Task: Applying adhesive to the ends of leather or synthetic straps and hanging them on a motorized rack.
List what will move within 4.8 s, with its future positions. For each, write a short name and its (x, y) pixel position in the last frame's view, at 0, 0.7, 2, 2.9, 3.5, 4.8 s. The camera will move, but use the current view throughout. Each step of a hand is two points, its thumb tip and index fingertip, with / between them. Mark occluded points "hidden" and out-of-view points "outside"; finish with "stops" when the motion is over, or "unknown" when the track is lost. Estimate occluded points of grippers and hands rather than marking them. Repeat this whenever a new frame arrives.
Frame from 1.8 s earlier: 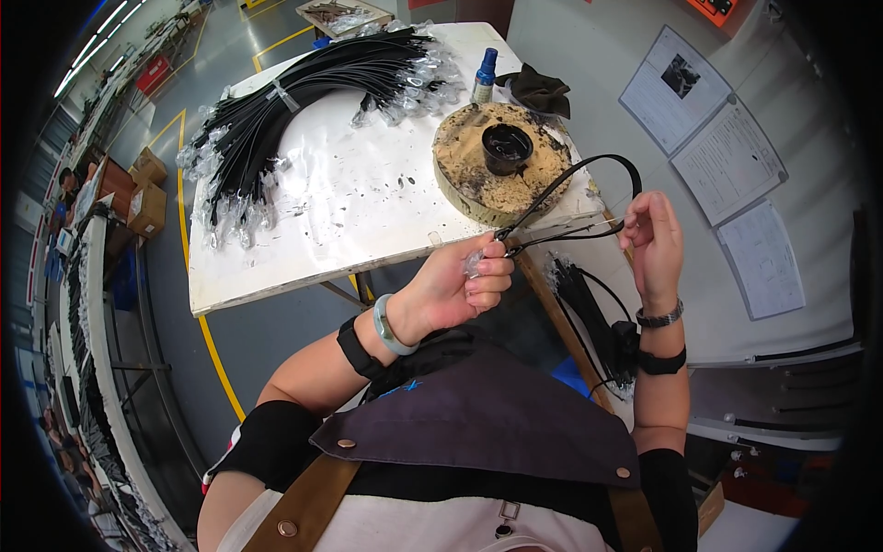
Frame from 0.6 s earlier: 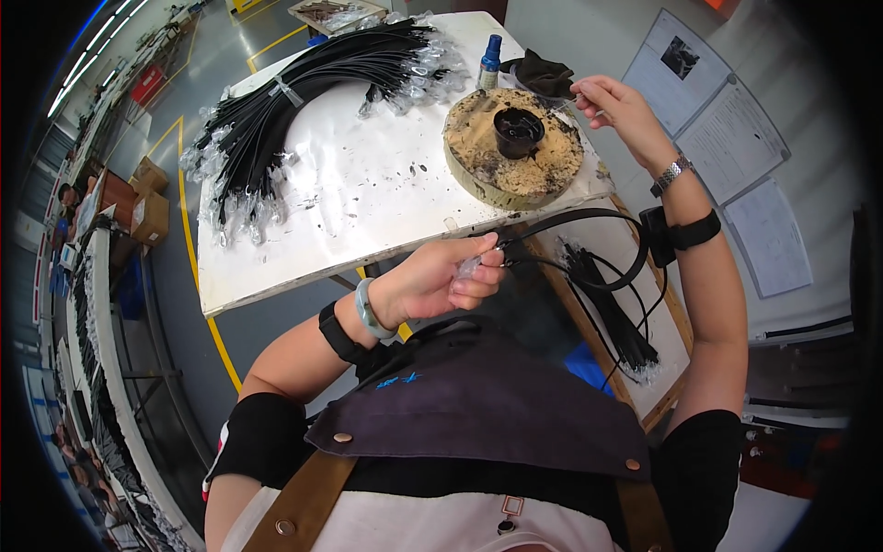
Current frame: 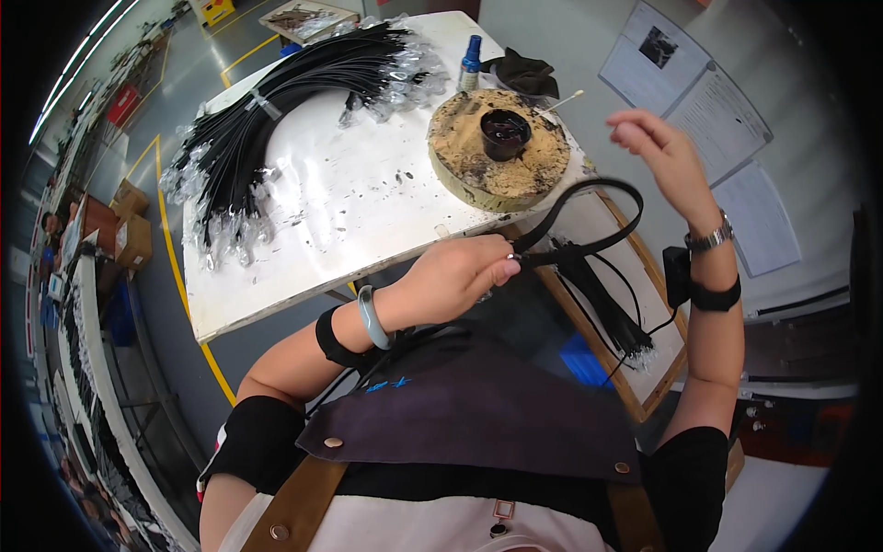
black strap with plastic-wrapped ends: (632, 190) (713, 328) (799, 336) (824, 342) stops
left hand: (516, 270)/(497, 276) (587, 271)/(586, 260) (828, 324)/(823, 329) unknown
right hand: (630, 125)/(616, 118) (725, 252)/(721, 239) unknown

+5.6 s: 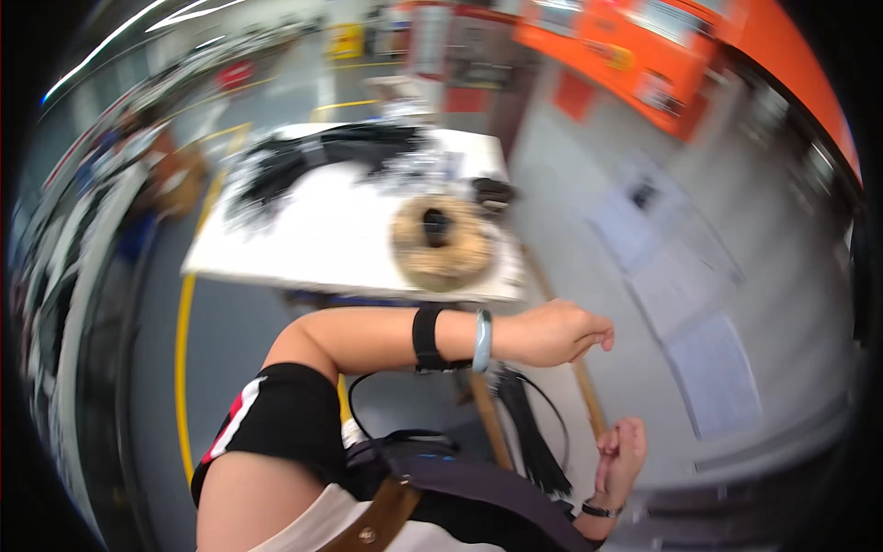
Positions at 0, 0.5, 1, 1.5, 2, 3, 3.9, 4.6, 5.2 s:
black strap with plastic-wrapped ends: hidden hidden hidden hidden hidden (228, 120) (277, 217) (480, 258) (586, 256)
left hand: (595, 333)/(596, 339) (258, 166)/(257, 166) (298, 147)/(304, 146) (306, 152)/(305, 146) (304, 156)/(313, 151) (176, 121)/(177, 121) (234, 230)/(239, 219) (296, 261)/(321, 257) (472, 356)/(465, 355)
right hand: (623, 423)/(619, 426) (416, 334)/(414, 336) (398, 344)/(398, 345) (389, 340)/(389, 341) unknown

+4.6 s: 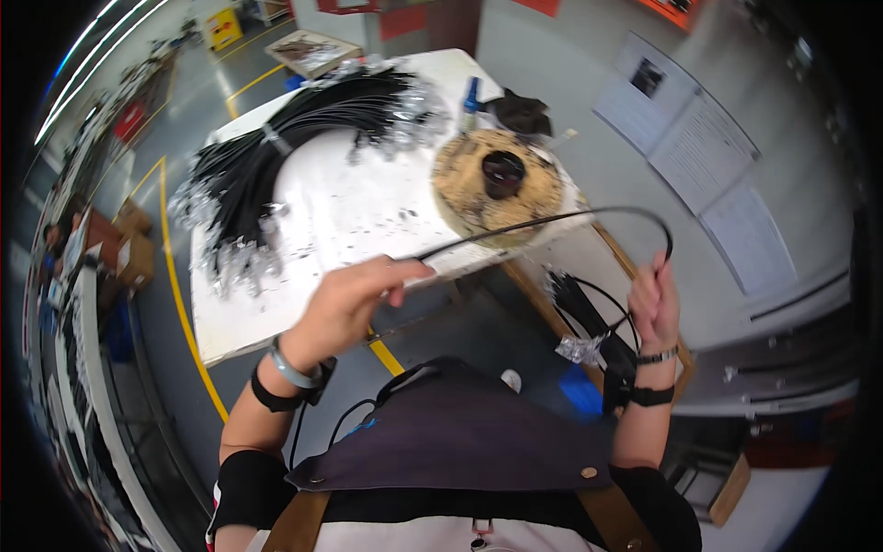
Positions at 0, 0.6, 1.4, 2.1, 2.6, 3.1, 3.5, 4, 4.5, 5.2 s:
black strap with plastic-wrapped ends: (628, 210) (687, 177) (669, 204) (601, 243) (598, 238) (621, 234) (622, 205) (616, 206) (617, 207) (620, 228)
thin applicator stick: (555, 142) (555, 142) (555, 142) (536, 144) (541, 133) (562, 150) (583, 222) (577, 226) (576, 227) (565, 159)
left hand: (380, 287)/(422, 270) (612, 303)/(598, 302) (569, 292)/(557, 287) (512, 321)/(498, 320) (503, 326)/(492, 321) (507, 306)/(497, 301) (529, 289)/(519, 282) (529, 289)/(520, 282) (531, 289)/(521, 282) (515, 296)/(504, 293)
right hand: (668, 266)/(652, 263) (692, 213)/(683, 200) (686, 212)/(681, 205) (548, 125)/(535, 136) (553, 112)/(544, 134) (615, 123)/(604, 133) (643, 169)/(629, 186) (636, 176)/(621, 194) (636, 180)/(621, 196) (626, 128)/(602, 141)

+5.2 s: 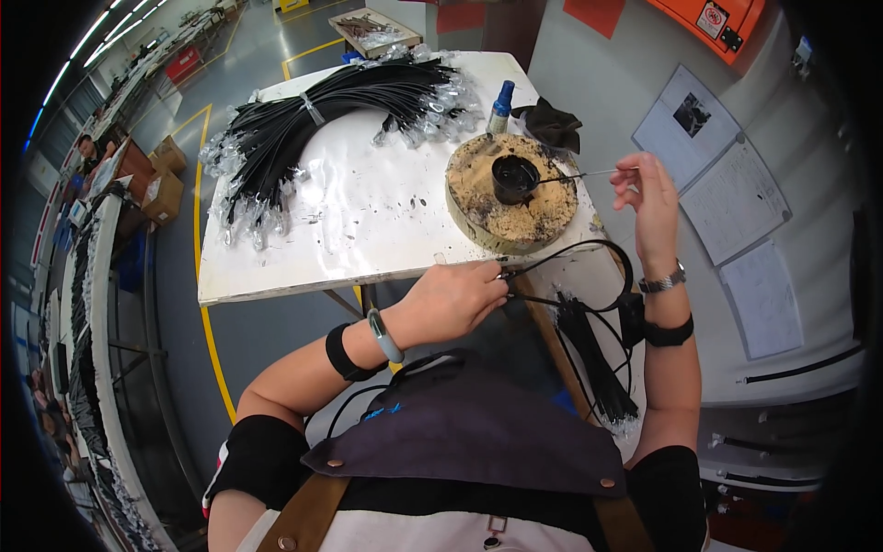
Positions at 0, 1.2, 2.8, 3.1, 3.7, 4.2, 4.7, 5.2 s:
black strap with plastic-wrapped ends: (624, 258) (661, 218) hidden (650, 224) (618, 253) (605, 222) (598, 218) hidden
thin applicator stick: (577, 175) (601, 271) (605, 279) (619, 239) (585, 156) (565, 250) stops
left hand: (501, 303)/(491, 298) (535, 285)/(523, 281) unknown
right hand: (649, 156)/(622, 165) (685, 254)/(662, 262) (687, 265)/(663, 274) (704, 235)/(680, 239) (641, 140)/(624, 147) (634, 193)/(614, 213) (622, 195)/(603, 217) (623, 192)/(605, 212)

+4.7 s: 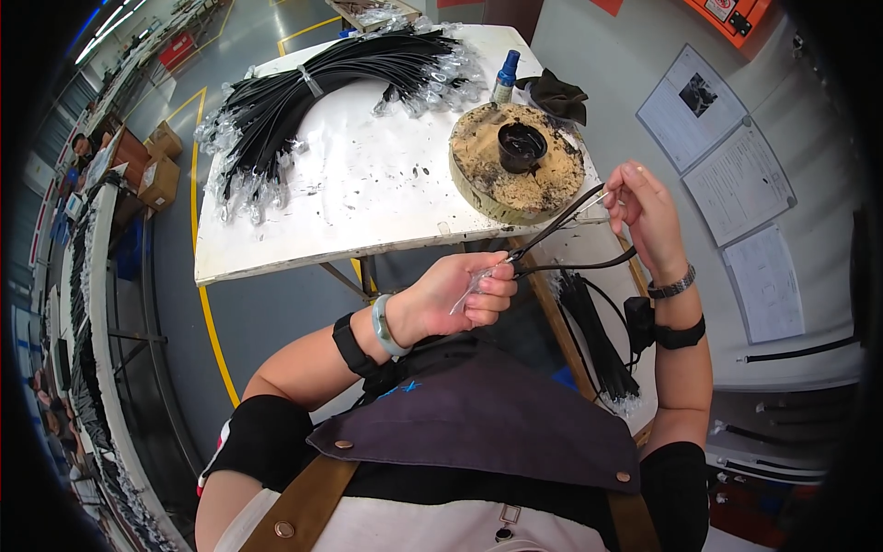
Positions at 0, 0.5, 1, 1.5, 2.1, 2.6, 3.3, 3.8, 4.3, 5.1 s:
black strap with plastic-wrapped ends: (607, 186) hidden hidden hidden (611, 207) (630, 162) (637, 169) (639, 171) (638, 173) (610, 209)
thin applicator stick: (571, 218) (573, 218) (569, 218) (568, 217) (564, 130) (585, 228) (582, 244) (586, 246) (586, 248) (565, 123)
right hand: (631, 164)/(612, 186) (632, 161)/(614, 182) (629, 160)/(612, 182) (630, 160)/(611, 180) (600, 114)/(584, 125) (662, 201)/(643, 210) (645, 212)/(625, 226) (652, 217)/(633, 227) (655, 219)/(636, 231) (593, 96)/(580, 109)

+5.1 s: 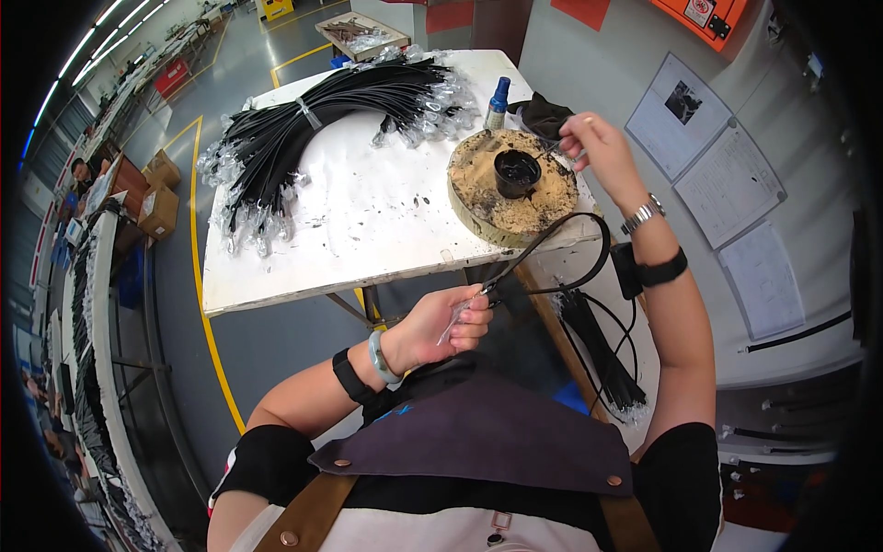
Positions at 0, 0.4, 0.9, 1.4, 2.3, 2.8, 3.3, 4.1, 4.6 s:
black strap with plastic-wrapped ends: (603, 225) (612, 284) (689, 414) (747, 410) (797, 401) (813, 392) stops
left hand: (478, 286)/(465, 306) (487, 301)/(470, 321) (573, 343)/(570, 333) (657, 383)/(660, 379) (835, 388)/(830, 389) unknown
right hand: (581, 117)/(569, 129) (600, 186)/(592, 179) (695, 324)/(685, 324) (808, 393)/(801, 378) unknown

